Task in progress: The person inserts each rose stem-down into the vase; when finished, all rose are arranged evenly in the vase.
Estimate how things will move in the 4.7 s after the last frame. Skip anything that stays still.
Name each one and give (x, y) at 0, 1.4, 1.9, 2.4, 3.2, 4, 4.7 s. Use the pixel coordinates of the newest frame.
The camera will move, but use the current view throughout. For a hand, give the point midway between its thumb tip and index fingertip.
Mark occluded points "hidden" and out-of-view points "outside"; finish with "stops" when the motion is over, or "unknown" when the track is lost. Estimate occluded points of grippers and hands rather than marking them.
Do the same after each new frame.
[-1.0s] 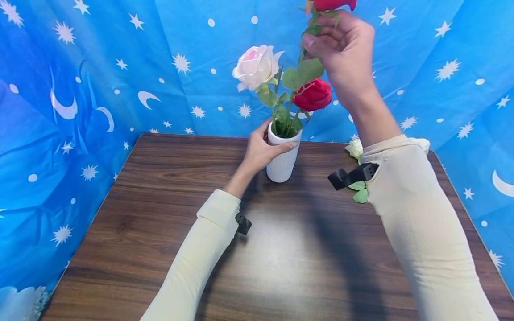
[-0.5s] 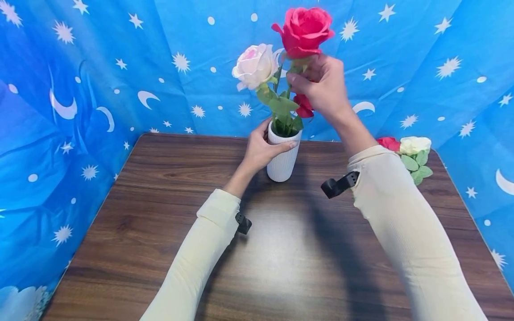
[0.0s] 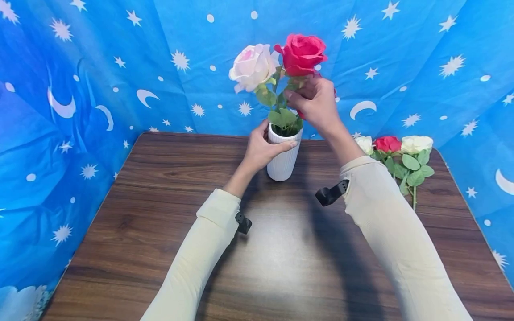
right hand: (288, 89) (301, 97) (323, 112) (357, 122) (378, 151) (370, 165) (372, 166)

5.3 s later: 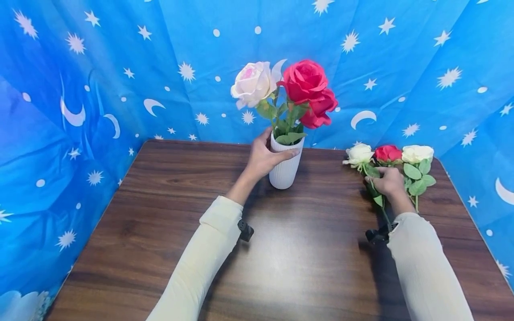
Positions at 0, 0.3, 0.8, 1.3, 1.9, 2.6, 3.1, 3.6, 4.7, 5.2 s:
cream white rose: (361, 159) (364, 153) (364, 135) (373, 110) (400, 86) (478, 30) hidden hidden (395, 20) (369, 40)
right hand: (375, 173) (372, 168) (369, 154) (372, 133) (384, 111) (415, 71) unknown

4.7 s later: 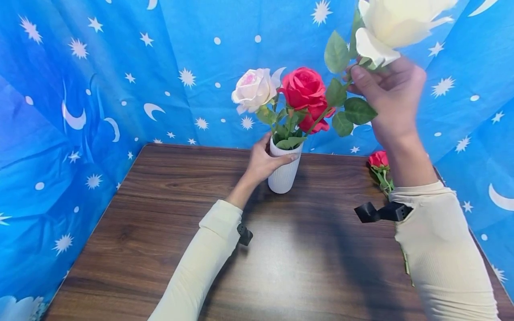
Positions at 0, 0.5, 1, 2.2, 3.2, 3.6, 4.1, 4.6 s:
cream white rose: (390, 31) (365, 49) (343, 69) (326, 90) (324, 84) stops
right hand: (357, 65) (338, 81) (322, 97) (307, 120) (348, 125) (381, 138) (402, 153) (398, 169)

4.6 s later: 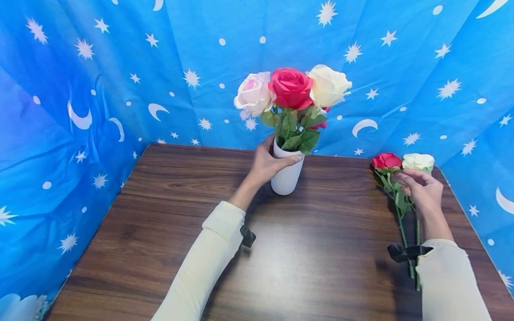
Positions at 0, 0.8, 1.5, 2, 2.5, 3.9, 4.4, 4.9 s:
red rose: (387, 163) (384, 165) (385, 164) (386, 150) (386, 128) (454, 61) (483, 33) (484, 22)
right hand: (403, 173) (389, 190) (389, 188) (383, 175) (384, 156) (399, 109) (398, 89) (402, 71)

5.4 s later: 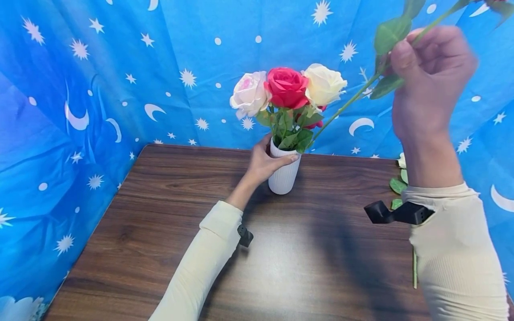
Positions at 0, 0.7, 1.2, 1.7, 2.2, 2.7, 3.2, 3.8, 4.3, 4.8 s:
red rose: (455, 19) (433, 19) (421, 20) (360, 57) (344, 79) (326, 98) (332, 98) (337, 98) stops

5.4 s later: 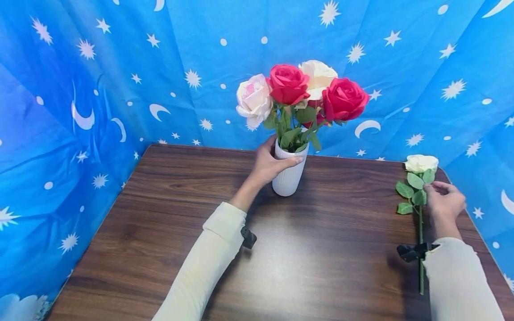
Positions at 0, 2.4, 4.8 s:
cream white rose: (421, 166) hidden (469, 31)

